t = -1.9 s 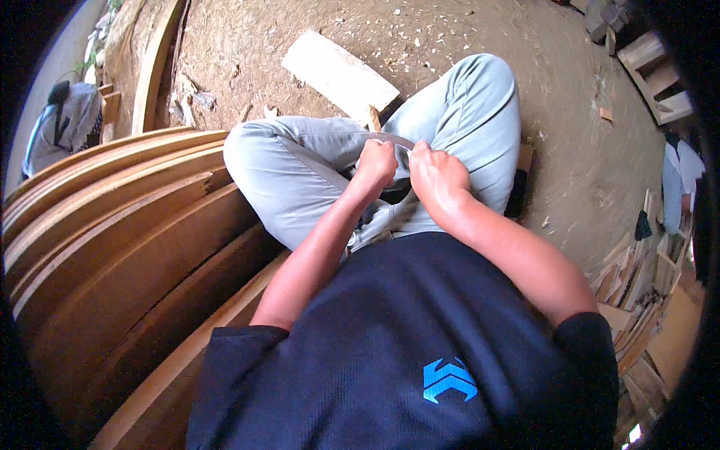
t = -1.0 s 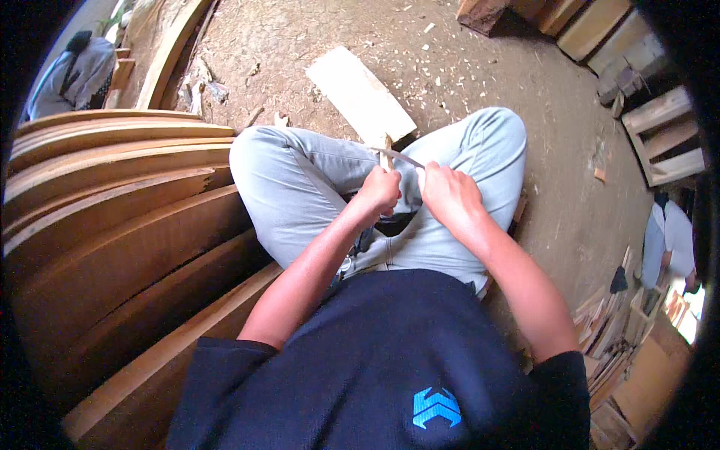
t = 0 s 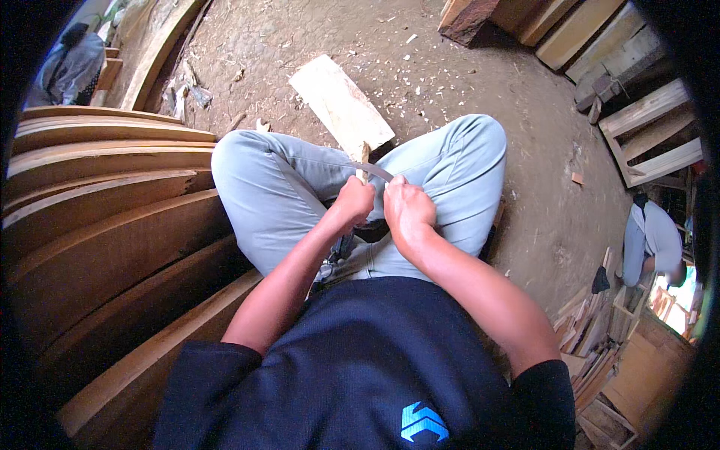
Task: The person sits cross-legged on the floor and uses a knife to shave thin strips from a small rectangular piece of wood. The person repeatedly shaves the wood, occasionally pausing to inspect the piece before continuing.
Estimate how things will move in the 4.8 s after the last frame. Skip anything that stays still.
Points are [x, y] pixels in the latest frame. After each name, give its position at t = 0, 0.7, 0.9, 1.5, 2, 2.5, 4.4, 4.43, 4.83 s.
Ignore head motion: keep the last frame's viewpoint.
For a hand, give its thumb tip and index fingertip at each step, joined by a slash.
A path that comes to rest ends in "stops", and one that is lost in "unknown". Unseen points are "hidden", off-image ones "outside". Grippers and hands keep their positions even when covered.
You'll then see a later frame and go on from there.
knife with a curved blade: [386, 177] [376, 151] [378, 153] [394, 129] [387, 146] [385, 148] [382, 143] stops
small narrow piece of wood: [363, 164] [359, 144] [359, 145] [357, 140] [357, 140] [357, 142] [362, 148] [363, 148] [358, 146]
left hand: [371, 186]/[366, 193] [363, 166]/[358, 175] [356, 172]/[355, 177] [362, 158]/[358, 170] [363, 158]/[360, 168] [354, 171]/[351, 173] [371, 166]/[367, 175] [370, 164]/[366, 174] [361, 156]/[351, 168]
right hand: [397, 188]/[403, 191] [388, 162]/[398, 169] [389, 165]/[394, 168] [405, 142]/[414, 146] [398, 154]/[409, 162] [396, 159]/[406, 164] [395, 158]/[400, 157] [394, 157]/[400, 155] [391, 153]/[393, 154]

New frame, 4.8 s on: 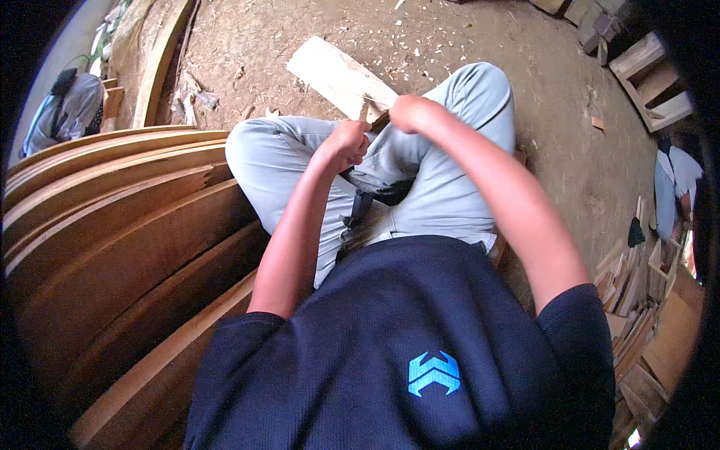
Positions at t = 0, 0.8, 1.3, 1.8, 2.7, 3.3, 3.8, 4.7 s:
knife with a curved blade: [385, 107] [396, 114] [406, 97] [393, 100] [394, 86] [401, 70] [373, 87] [420, 63]
small narrow piece of wood: [363, 115] [378, 123] [395, 127] [365, 112] [368, 123] [346, 108] [358, 109] [363, 102]
left hand: [369, 124]/[360, 137] [384, 135]/[380, 148] [402, 144]/[396, 155] [372, 128]/[371, 137] [373, 137]/[362, 132] [354, 129]/[353, 135] [364, 128]/[361, 131] [359, 128]/[368, 130]
right hand: [398, 117]/[402, 118] [418, 135]/[417, 134] [420, 118]/[420, 116] [401, 105]/[416, 117] [380, 96]/[384, 100] [381, 80]/[382, 83] [360, 101]/[364, 103] [397, 72]/[400, 69]

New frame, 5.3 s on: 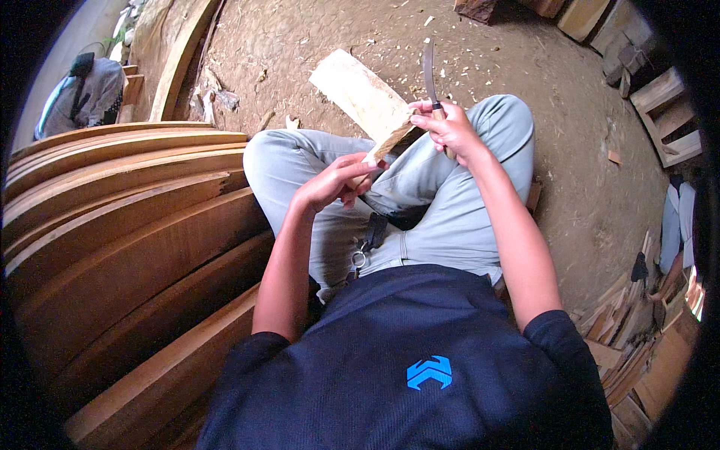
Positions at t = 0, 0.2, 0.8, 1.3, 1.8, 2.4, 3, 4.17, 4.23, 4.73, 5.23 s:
knife with a curved blade: [434, 99] [427, 99] [433, 103] [443, 98] [440, 100] [438, 104] [407, 139] [449, 107] [453, 110] [431, 137] [403, 149]
small narrow piece of wood: [388, 143] [387, 150] [384, 150] [384, 146] [387, 147] [387, 150] [384, 143] [391, 138] [406, 120] [368, 120] [378, 130]
left hand: [375, 162]/[385, 168] [378, 158]/[390, 174] [368, 153]/[382, 152] [353, 143]/[352, 150] [360, 150]/[361, 157] [372, 151]/[381, 156] [388, 153]/[390, 164] [356, 135]/[348, 126] [352, 130]/[347, 124] [387, 143]/[392, 148] [384, 150]/[383, 160]
right hand: [414, 119]/[413, 111] [411, 120]/[407, 111] [414, 116]/[413, 111] [422, 111]/[419, 106] [421, 112]/[418, 108] [419, 114]/[415, 111] [416, 145]/[431, 157] [429, 124]/[434, 121] [427, 124]/[434, 121] [407, 151]/[417, 154] [415, 155]/[430, 165]

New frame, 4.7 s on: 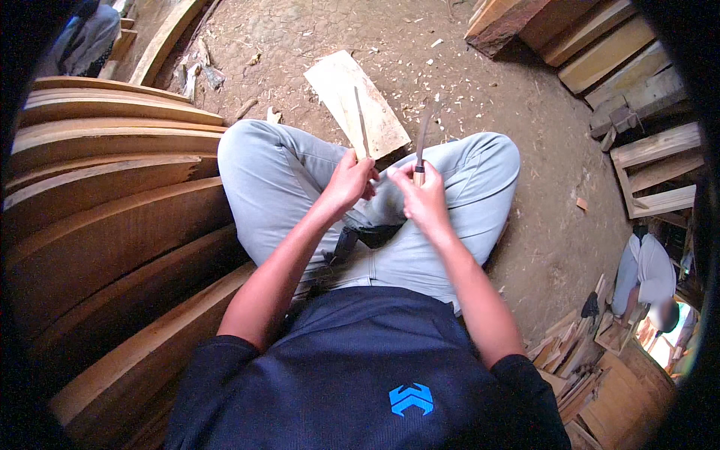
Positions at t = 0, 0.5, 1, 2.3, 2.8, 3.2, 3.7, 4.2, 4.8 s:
knife with a curved blade: [420, 161] [387, 166] [394, 172] [404, 177] [403, 184] [399, 184] [412, 148] [409, 135] [416, 125]
small narrow piece of wood: [358, 129] [365, 141] [365, 148] [365, 154] [365, 154] [364, 150] [369, 143] [383, 138] [393, 136]
left hand: [373, 157]/[375, 163] [366, 163]/[362, 173] [377, 164]/[372, 173] [381, 177]/[378, 185] [381, 178]/[377, 186] [383, 180]/[381, 186] [380, 172]/[374, 179] [381, 172]/[387, 170] [389, 165]/[389, 161]
right hand: [394, 170]/[402, 175] [399, 175]/[410, 187] [406, 181]/[417, 195] [416, 185]/[421, 196] [414, 193]/[427, 204] [405, 193]/[417, 203] [421, 161]/[430, 172] [384, 150]/[390, 138] [392, 137]/[401, 138]

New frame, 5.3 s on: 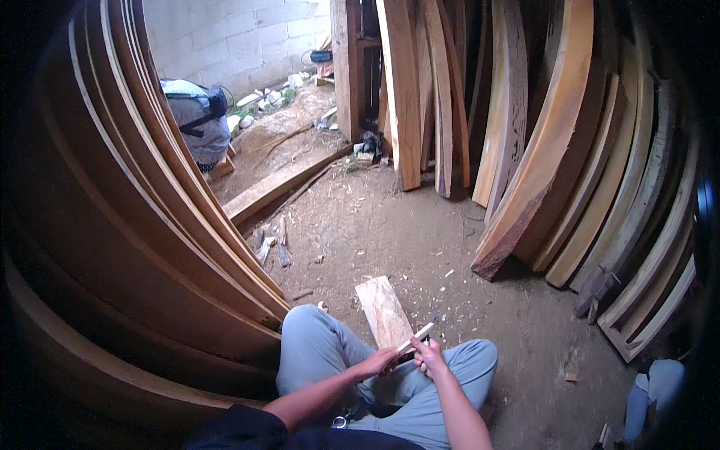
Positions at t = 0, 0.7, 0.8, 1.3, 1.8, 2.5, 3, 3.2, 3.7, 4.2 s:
knife with a curved blade: [429, 334] [438, 331] [438, 332] [434, 333] [432, 331] [437, 331] [423, 336] [423, 333] [421, 332] [397, 342]
small narrow piece of wood: [411, 342] [415, 344] [413, 345] [408, 347] [407, 346] [410, 341] [402, 334] [398, 347] [383, 341] [381, 365]
left hand: [397, 349]/[400, 358] [396, 353]/[398, 365] [393, 349]/[398, 356] [394, 345]/[398, 356] [390, 353]/[401, 361] [394, 350]/[399, 359] [395, 353]/[393, 358] [401, 360]/[398, 355] [377, 339]/[375, 333] [375, 374]/[367, 376]
right hand: [413, 339]/[416, 342] [422, 334]/[424, 339] [422, 333]/[424, 336] [419, 333]/[421, 338] [421, 333]/[421, 338] [428, 332]/[423, 332] [406, 341]/[414, 345] [404, 345]/[413, 342] [398, 350]/[408, 342] [393, 361]/[397, 353]

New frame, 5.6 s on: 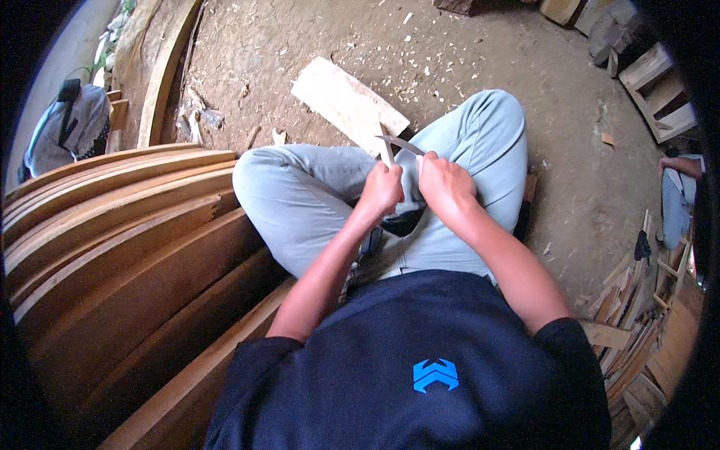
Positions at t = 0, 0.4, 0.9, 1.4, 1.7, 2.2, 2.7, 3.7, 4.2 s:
knife with a curved blade: [414, 150] [422, 161] [424, 169] [419, 147] [425, 166] [417, 158] [386, 134] [411, 126] [416, 148]
right hand: [420, 161]/[432, 172] [436, 167]/[447, 183] [436, 178]/[449, 190] [431, 155]/[441, 169] [438, 173]/[450, 187] [428, 170]/[438, 177] [405, 144]/[414, 147] [421, 134]/[432, 144] [428, 156]/[439, 168]

